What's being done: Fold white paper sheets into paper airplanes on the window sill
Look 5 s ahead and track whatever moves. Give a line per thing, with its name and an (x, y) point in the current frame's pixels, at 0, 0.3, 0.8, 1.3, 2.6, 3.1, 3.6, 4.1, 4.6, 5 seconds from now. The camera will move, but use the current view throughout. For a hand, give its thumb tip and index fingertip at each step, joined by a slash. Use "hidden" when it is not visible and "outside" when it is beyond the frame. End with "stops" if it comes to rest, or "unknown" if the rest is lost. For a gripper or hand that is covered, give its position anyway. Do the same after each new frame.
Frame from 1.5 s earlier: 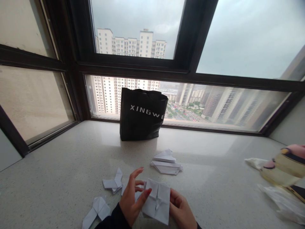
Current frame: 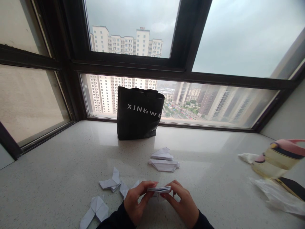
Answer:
square folded white paper: (159, 192) (158, 192) (158, 192) (170, 185) stops
left hand: (153, 194)/(157, 186) (151, 195)/(154, 182) (151, 193)/(148, 174) (161, 186)/(160, 174) (164, 187)/(165, 175) (167, 193)/(165, 179) (167, 193)/(165, 179) (167, 193)/(165, 179) (170, 199)/(165, 179) (169, 196)/(164, 177)
right hand: (162, 192)/(162, 196) (162, 192)/(164, 196) (162, 191)/(165, 195) (174, 179)/(178, 177) (176, 180)/(177, 178) (176, 182)/(176, 179) (175, 181)/(174, 179) (174, 191)/(171, 177) (176, 194)/(172, 178) (176, 194)/(173, 177)

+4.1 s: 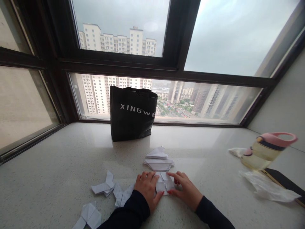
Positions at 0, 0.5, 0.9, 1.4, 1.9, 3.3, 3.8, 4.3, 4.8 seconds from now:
white paper butterfly: (122, 195) (122, 195) (122, 195) (122, 195) (122, 195) (144, 211) (138, 214) (141, 207) (144, 204)
white paper butterfly: (104, 186) (104, 186) (104, 186) (104, 186) (104, 186) (104, 186) (109, 184) (140, 196) (140, 194)
left hand: (163, 193)/(160, 178) (165, 198)/(160, 178) (165, 196)/(159, 177) (164, 199)/(159, 175) (135, 172)/(139, 155) (134, 217)/(141, 200) (111, 190)/(107, 185) (132, 209)/(137, 205) (138, 203)/(135, 186)
right hand: (169, 190)/(166, 176) (171, 193)/(167, 176) (172, 193)/(168, 176) (172, 192)/(169, 173) (171, 176)/(167, 175) (150, 203)/(148, 183) (143, 219)/(145, 189) (147, 209)/(152, 179) (149, 205)/(153, 178)

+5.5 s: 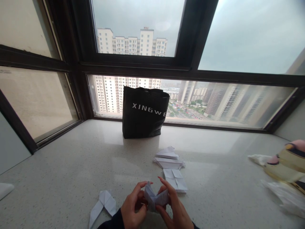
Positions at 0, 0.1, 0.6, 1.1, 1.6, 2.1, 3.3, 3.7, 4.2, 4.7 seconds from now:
white paper butterfly: (156, 198) (156, 198) (154, 196) (151, 202) (152, 199) (156, 195) (156, 192) (158, 196) (157, 198) (157, 200)
white paper butterfly: (103, 204) (103, 204) (103, 204) (105, 204) (121, 177) (142, 175) (151, 185) hidden hidden hidden
left hand: (153, 205)/(151, 185) (154, 206)/(151, 187) (146, 200)/(148, 185) (105, 199)/(103, 192) (122, 175)/(120, 167) (138, 172)/(135, 175) (154, 203)/(157, 193) (155, 203)/(157, 190) (152, 206)/(154, 187) (151, 204)/(154, 200)
right hand: (160, 204)/(161, 182) (159, 205)/(161, 181) (155, 203)/(155, 200) (156, 208)/(156, 209) (155, 203)/(157, 208) (158, 201)/(160, 205) (158, 199)/(158, 196) (160, 199)/(159, 202) (158, 200)/(158, 203) (157, 203)/(157, 206)

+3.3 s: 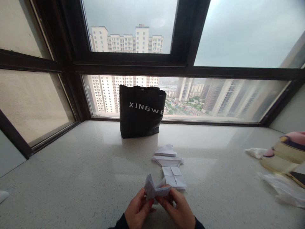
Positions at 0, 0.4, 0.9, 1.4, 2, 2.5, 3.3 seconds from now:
white paper butterfly: (155, 190) (157, 195) (156, 197) (156, 199) (151, 193) (166, 214) (180, 204)
left hand: (153, 202)/(156, 192) (154, 202)/(156, 189) (151, 205)/(153, 186) (150, 203)/(153, 198) (148, 204)/(148, 187) (155, 224)/(157, 196) (152, 222)/(163, 214)
right hand: (157, 198)/(157, 195) (159, 197)/(158, 201) (157, 198)/(158, 201) stops

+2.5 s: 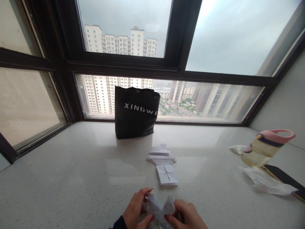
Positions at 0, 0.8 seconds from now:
white paper butterfly: (161, 210) (173, 200)
left hand: (150, 220)/(152, 193) (147, 219)/(157, 210)

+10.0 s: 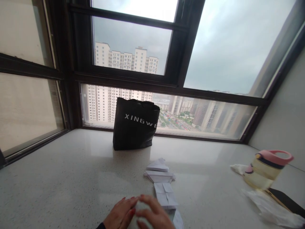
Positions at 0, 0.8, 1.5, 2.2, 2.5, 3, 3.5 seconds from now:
square folded white paper: (165, 195) (165, 195) (148, 202) (147, 200) (150, 202) (146, 220) (143, 225)
white paper airplane: (158, 166) (129, 173) (127, 175) (128, 174) (128, 174) (128, 174) (130, 178)
white paper airplane: (160, 176) (132, 191) (130, 191) (125, 190) (133, 195) (131, 199) (130, 202)
left hand: (133, 214)/(140, 202) (125, 201)/(129, 187) (124, 200)/(126, 184) (118, 191)/(121, 183) (121, 198)/(127, 188) (120, 193)/(122, 178) (121, 195)/(126, 183)
right hand: (137, 222)/(132, 212) (134, 188)/(131, 179) (155, 224)/(146, 193) (158, 192)/(152, 197) (149, 200)/(148, 188) (152, 198)/(145, 188) (144, 216)/(139, 199)

